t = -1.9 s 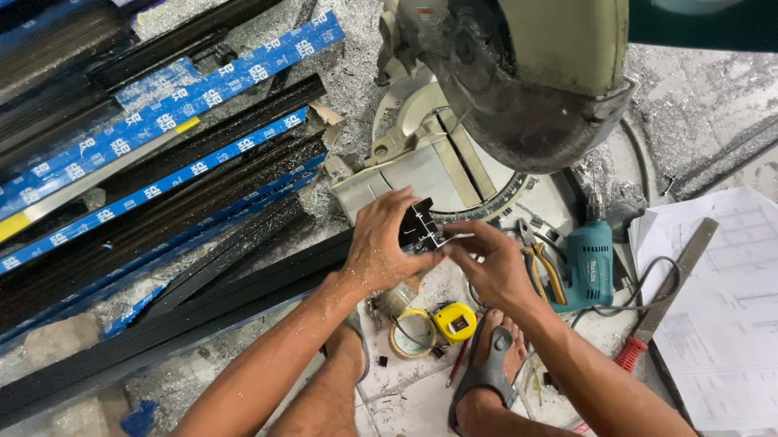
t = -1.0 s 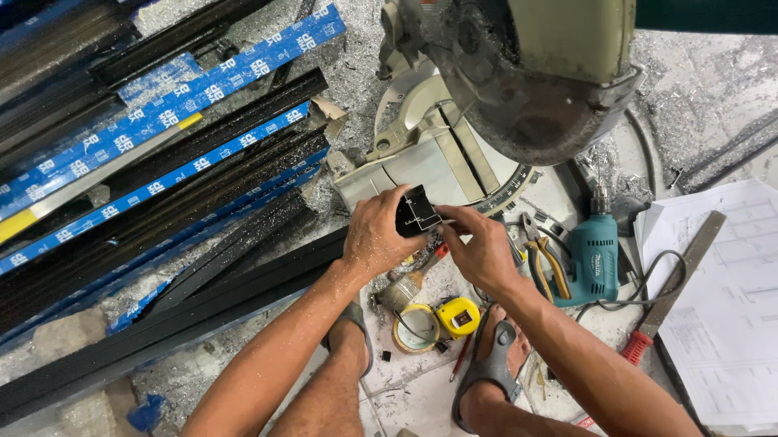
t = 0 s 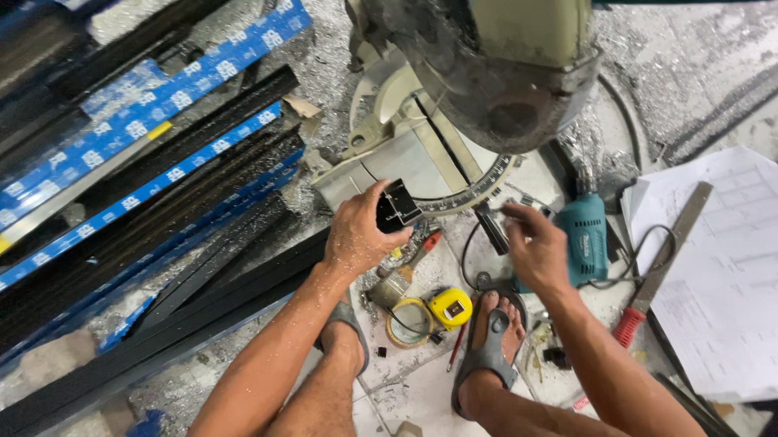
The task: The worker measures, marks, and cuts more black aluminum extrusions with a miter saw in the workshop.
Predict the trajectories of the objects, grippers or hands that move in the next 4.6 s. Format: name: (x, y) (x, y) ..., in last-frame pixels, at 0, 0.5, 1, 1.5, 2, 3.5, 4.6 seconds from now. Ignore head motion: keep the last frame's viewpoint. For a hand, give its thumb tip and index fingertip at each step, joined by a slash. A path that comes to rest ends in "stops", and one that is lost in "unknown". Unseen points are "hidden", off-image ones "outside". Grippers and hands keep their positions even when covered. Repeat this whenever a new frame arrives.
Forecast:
long black aluminum extrusion: (201, 322) (224, 316) (213, 313) (207, 314) (211, 312) (181, 333) (179, 333)
red pencil: (457, 345) (457, 345) (457, 345) (453, 338) (461, 345) (419, 243) (404, 243)
left hand: (410, 229)/(387, 179) (409, 230)/(388, 178) (410, 230)/(388, 180) (410, 230)/(387, 180) (409, 230)/(388, 181) (410, 243)/(384, 181) (394, 232)/(383, 181)
right hand: (509, 227)/(502, 207) (497, 310)/(488, 302) (478, 326)/(468, 313) (476, 324)/(460, 311) (474, 324)/(455, 316) (396, 236)/(392, 231) (394, 235)/(394, 231)

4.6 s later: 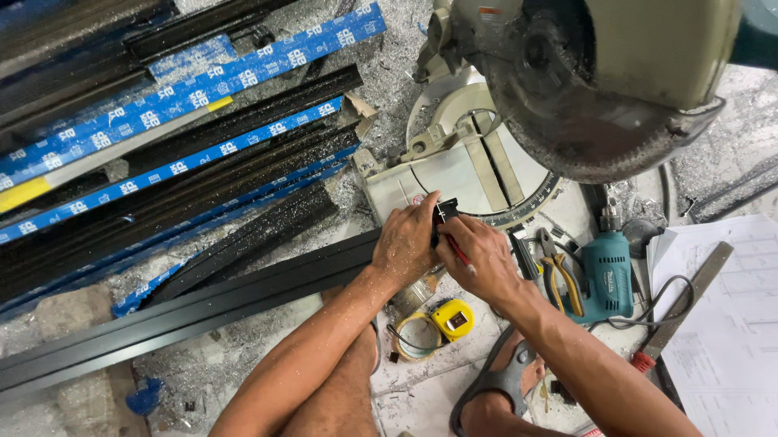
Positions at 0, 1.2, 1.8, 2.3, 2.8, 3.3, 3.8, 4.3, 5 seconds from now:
long black aluminum extrusion: (219, 303) (235, 298) (255, 279) (265, 246) (255, 251) (249, 255) stops
small aluminum profile offcut: (445, 212) (471, 218) hidden hidden hidden hidden hidden hidden hidden
red pencil: (458, 251) (497, 288) (484, 335) (473, 340) stops
Makita miter saw with teal handle: (581, 68) (581, 68) (581, 68) (581, 68) (572, 54) (580, 98) (575, 108) stops
left hand: (437, 240)/(437, 190) (437, 261)/(421, 192) (369, 260)/(351, 213) (395, 224)/(360, 165) stops
right hand: (443, 243)/(443, 239) (475, 249)/(468, 252) (497, 352)/(479, 322) outside outside (727, 134)/outside (702, 164)/outside (700, 170)/outside (699, 170)/outside

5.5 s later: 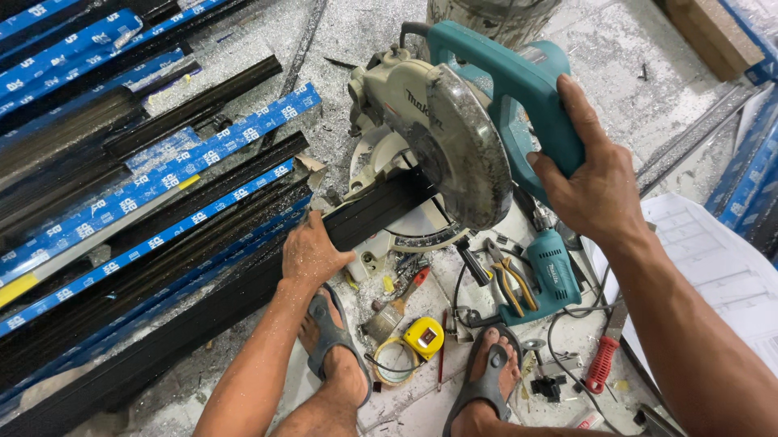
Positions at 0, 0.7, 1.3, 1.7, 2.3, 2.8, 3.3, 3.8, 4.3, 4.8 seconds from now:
left hand: (354, 254)/(318, 211) (350, 258)/(311, 212) (349, 257)/(304, 225) (344, 259)/(301, 229) (350, 260)/(304, 237) (350, 258)/(305, 234) (342, 263)/(301, 227) stops

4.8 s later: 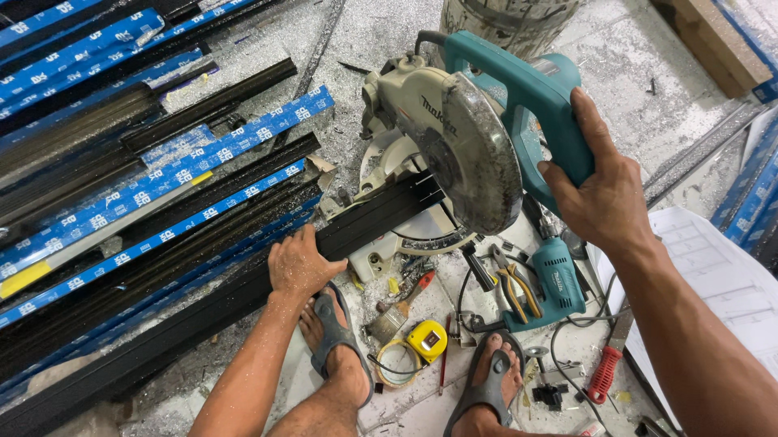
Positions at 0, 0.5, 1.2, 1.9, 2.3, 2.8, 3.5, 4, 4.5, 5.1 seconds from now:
left hand: (347, 264)/(309, 223) (347, 264)/(310, 223) (349, 264)/(311, 223) (350, 262)/(313, 222) (351, 262)/(314, 221) (353, 261)/(317, 221) (356, 259)/(319, 220) (358, 257)/(321, 220) (360, 256)/(321, 220) (362, 255)/(319, 210)

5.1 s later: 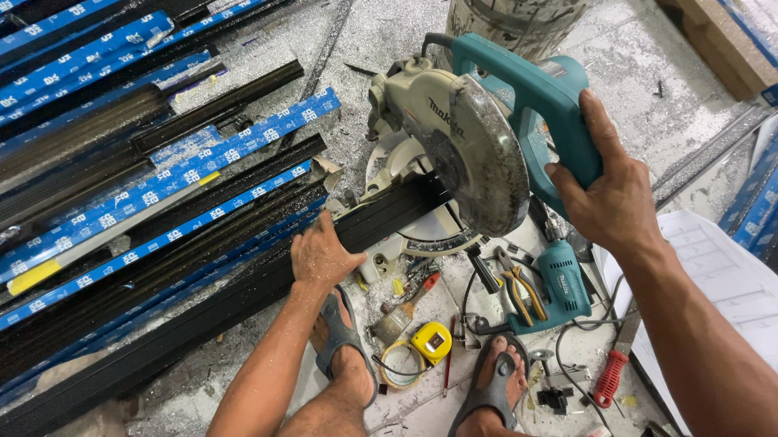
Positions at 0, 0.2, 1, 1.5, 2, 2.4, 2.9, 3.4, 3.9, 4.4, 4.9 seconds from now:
left hand: (367, 255)/(325, 210) (367, 255)/(326, 211) (369, 254)/(329, 211) (367, 255)/(326, 211) (349, 265)/(310, 220) stops

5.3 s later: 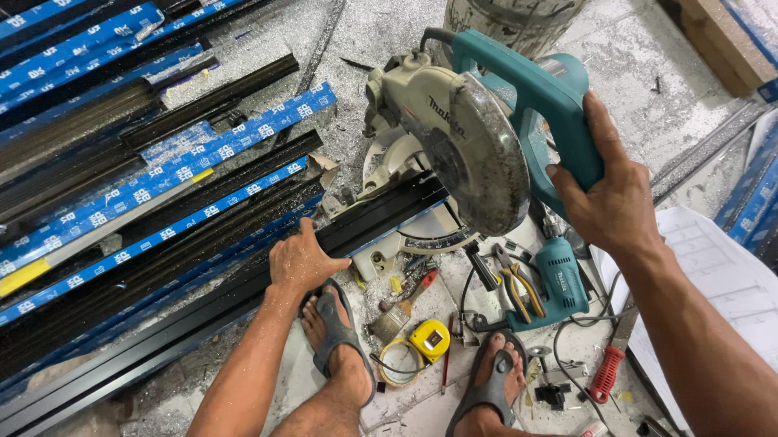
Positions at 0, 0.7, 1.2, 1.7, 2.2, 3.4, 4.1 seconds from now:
left hand: (348, 262)/(305, 217) (348, 261)/(307, 219) (349, 260)/(308, 219) (351, 259)/(309, 218) (353, 259)/(311, 215) (358, 256)/(316, 213) (362, 254)/(319, 209)

